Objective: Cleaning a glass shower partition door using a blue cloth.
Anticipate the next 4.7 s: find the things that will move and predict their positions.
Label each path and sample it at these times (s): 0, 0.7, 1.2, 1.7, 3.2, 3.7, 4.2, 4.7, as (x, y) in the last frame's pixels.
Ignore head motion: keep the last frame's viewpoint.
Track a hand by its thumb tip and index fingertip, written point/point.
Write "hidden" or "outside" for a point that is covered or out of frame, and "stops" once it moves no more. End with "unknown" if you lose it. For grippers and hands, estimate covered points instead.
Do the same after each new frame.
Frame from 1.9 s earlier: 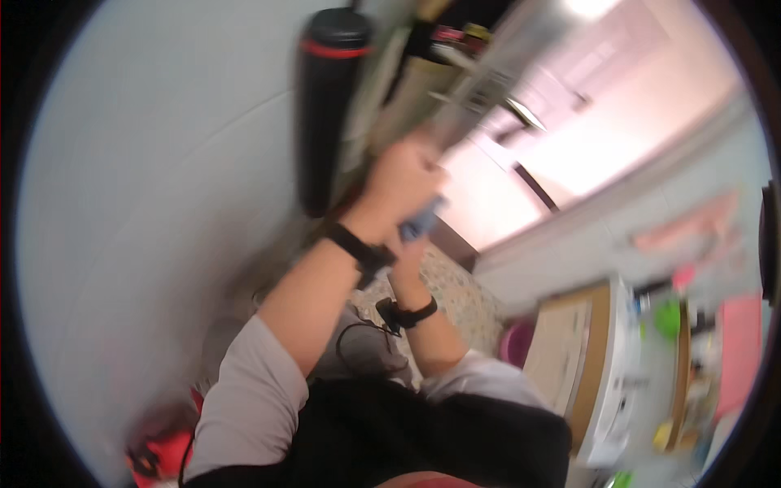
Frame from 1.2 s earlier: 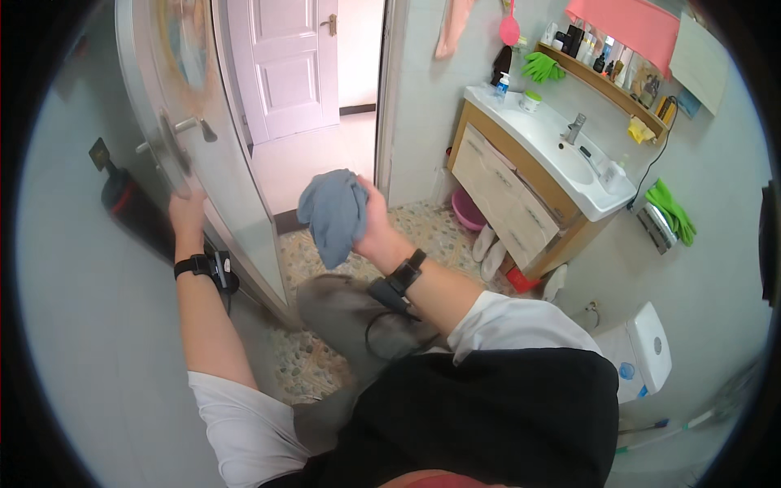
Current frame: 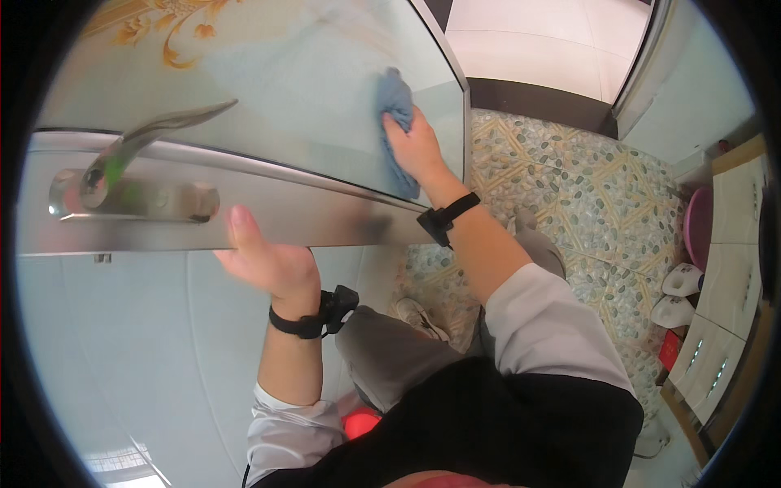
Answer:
blue cleaning cloth: (394, 116) (327, 188) (358, 77) (432, 139) (468, 207) (418, 213) (417, 207) (398, 267)
metal-framed frosted glass door: (262, 91) (275, 91) (235, 132) (235, 141) (442, 20) (383, 57) (376, 69) (426, 24)
left hand: (235, 207)/(219, 178) (216, 198)/(211, 180) (200, 239)/(203, 208) (197, 267)/(195, 222) (438, 251)/(422, 214) (375, 268)/(359, 239) (398, 232)/(373, 206) (415, 232)/(400, 213)
right hand: (387, 115)/(391, 103) (329, 212)/(335, 178) (350, 75)/(366, 59) (432, 111)/(434, 110) (431, 210)/(466, 177) (402, 224)/(423, 199) (393, 224)/(414, 177) (381, 252)/(387, 188)

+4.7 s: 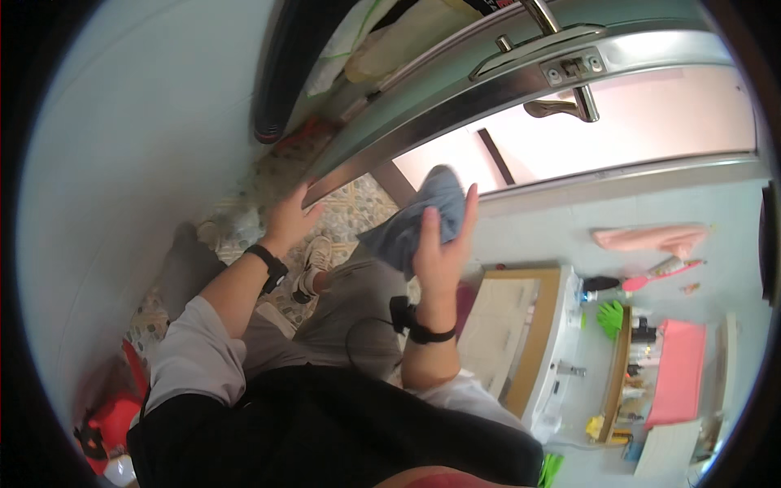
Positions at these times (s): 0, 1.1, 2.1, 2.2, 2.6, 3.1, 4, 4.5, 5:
blue cleaning cloth: (419, 222) (474, 232) (470, 257) (504, 249) (480, 240) (427, 267) (370, 202) (375, 229) (335, 184)
metal-framed frosted glass door: (445, 98) (488, 153) (519, 135) (516, 134) (506, 133) (515, 130) stops
left hand: (322, 201)/(312, 177) (335, 236)/(337, 214) (324, 229)/(323, 223) (323, 227)/(321, 221) (326, 226)/(324, 221) (323, 230)/(317, 224) (356, 218)/(347, 223) (371, 210)/(382, 217) (342, 174)/(349, 171)
right hand: (432, 207)/(472, 183) (481, 219)/(528, 216) (496, 235)/(523, 230) (531, 229)/(551, 228) (505, 226)/(533, 229) (458, 245)/(451, 241) (389, 196)/(380, 183) (408, 227)/(406, 218) (519, 241)/(531, 239)

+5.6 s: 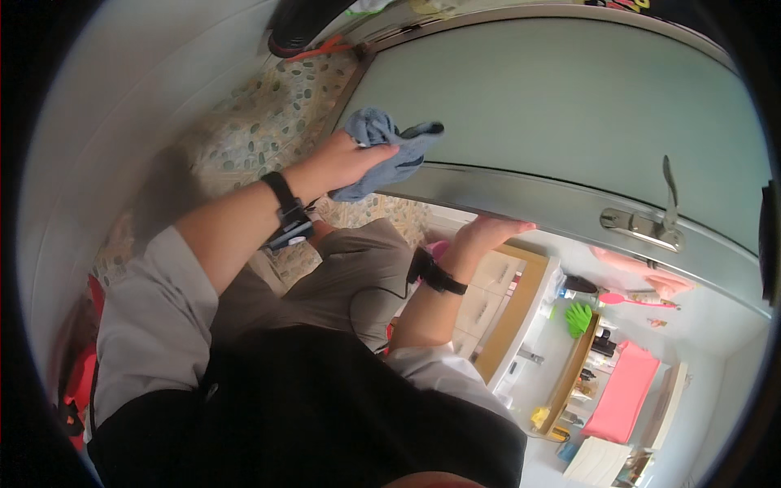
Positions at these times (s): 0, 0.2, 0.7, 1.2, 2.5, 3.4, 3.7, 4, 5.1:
blue cleaning cloth: (384, 149) (406, 147) (510, 152) (390, 151) (550, 210) (483, 184) (448, 192) (427, 192) (531, 105)
metal-framed frosted glass door: (561, 110) (534, 102) (510, 103) (485, 105) (525, 107) (507, 153) (486, 165) (488, 168) (433, 24)
left hand: (396, 150)/(395, 145) (408, 162)/(403, 142) (494, 192)/(514, 162) (386, 172)/(389, 156) (546, 225)/(554, 212) (480, 201)/(486, 192) (448, 208)/(451, 197) (427, 210)/(427, 200) (530, 123)/(555, 78)
right hand: (536, 224)/(529, 190) (522, 216)/(518, 176) unknown

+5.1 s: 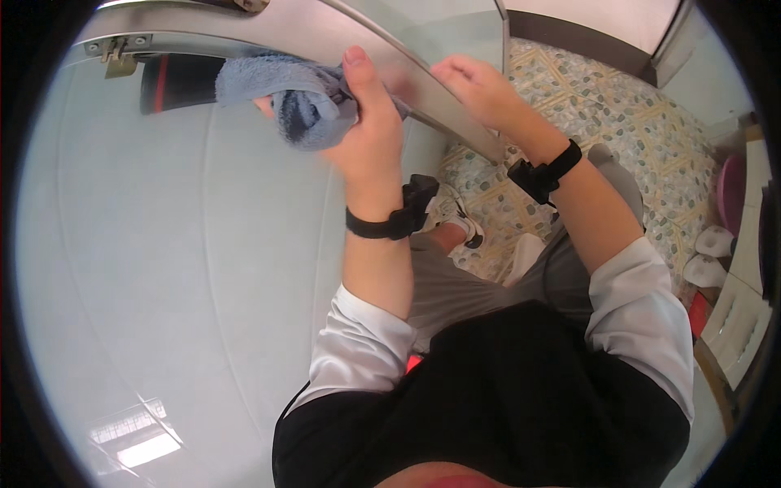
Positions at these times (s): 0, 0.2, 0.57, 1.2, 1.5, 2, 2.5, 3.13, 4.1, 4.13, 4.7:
blue cleaning cloth: (299, 98) (317, 104) (327, 126) (402, 128) (470, 111) (525, 113) (455, 115) (429, 122) (468, 113) (468, 112) (396, 133)
metal-framed frosted glass door: (378, 30) (391, 32) (414, 39) (472, 57) (506, 45) (503, 37) (437, 28) (408, 29) (583, 96) (572, 96) (370, 50)
left hand: (355, 51)/(292, 55) (361, 46)/(334, 57) (345, 58)/(344, 79) (443, 68)/(412, 72) (524, 68)/(463, 47) (579, 80)/(507, 40) (491, 77)/(477, 63) (414, 86)/(424, 69) (463, 96)/(472, 80) (464, 96)/(472, 80) (371, 101)/(390, 82)
right hand: (435, 72)/(433, 74) (478, 55)/(469, 67) (496, 55)/(498, 78) (554, 75)/(554, 101) (522, 136)/(537, 125) (525, 132)/(542, 107) (493, 131)/(505, 102) (459, 131)/(477, 95) (562, 107)/(579, 97) (551, 114)/(573, 99) (437, 135)/(453, 94)

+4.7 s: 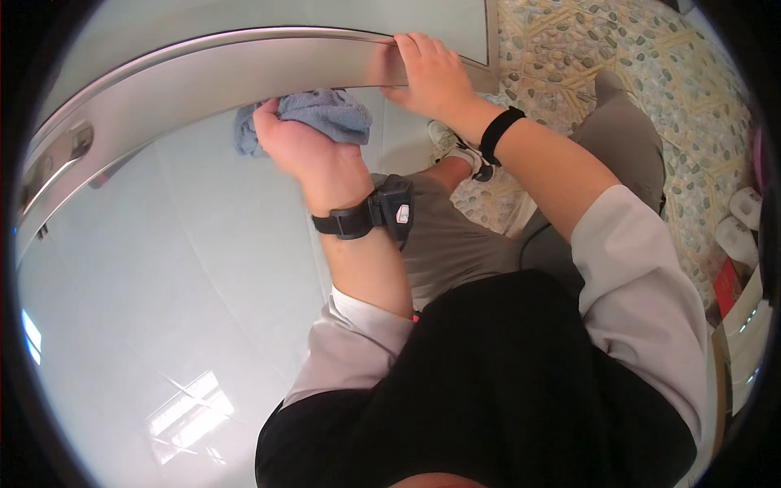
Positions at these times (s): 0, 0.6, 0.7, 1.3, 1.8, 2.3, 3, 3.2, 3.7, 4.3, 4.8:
blue cleaning cloth: (311, 116) (524, 42) (544, 71) (410, 67) (350, 78) (443, 54) (379, 102) (391, 74) (342, 101) (486, 94) (369, 119)
metal-framed frosted glass door: (269, 30) outside outside hidden outside hidden hidden hidden outside hidden hidden
left hand: (271, 93)/(289, 62) (526, 52)/(535, 55) (542, 80)/(554, 73) (426, 69)/(400, 27) (374, 75)/(377, 74) (460, 69)/(451, 50) (389, 108)/(376, 88) (403, 82)/(383, 59) (350, 89)/(356, 87) (487, 124)/(486, 77) (381, 133)/(382, 120)
right hand: (391, 85)/(398, 35) outside outside (620, 17)/outside (686, 62)/(666, 48) (660, 36)/(615, 13) unknown

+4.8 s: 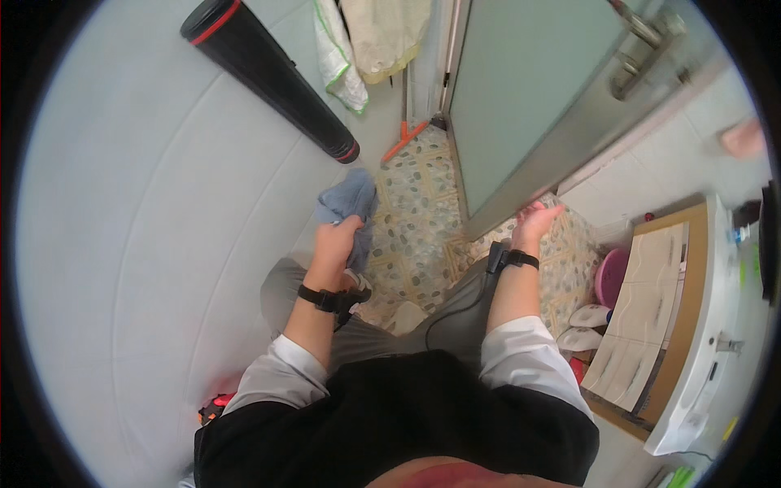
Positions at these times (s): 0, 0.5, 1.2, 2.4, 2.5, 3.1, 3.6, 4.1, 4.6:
blue cleaning cloth: (350, 206) (336, 172) (405, 194) (328, 181) (327, 181) (362, 197) (341, 200) (342, 186) (378, 189)
metal-framed frosted glass door: (531, 98) (392, 65) (498, 99) (381, 38) (381, 38) (547, 91) (545, 61) (387, 54) (427, 69)
left hand: (356, 220)/(357, 212) (353, 171)/(356, 174) (402, 208)/(398, 172) (333, 173)/(337, 170) (332, 172)/(335, 170) (353, 215)/(356, 181) (341, 211)/(338, 192) (342, 176)/(346, 173) (383, 196)/(387, 187)
right hand: (566, 206)/(538, 201) (582, 217)/(557, 222) (541, 179)/(512, 171) (582, 214)/(550, 218) (581, 213)/(549, 217) (567, 195)/(542, 183) (575, 203)/(547, 198) (590, 227)/(566, 231) (556, 193)/(526, 198)

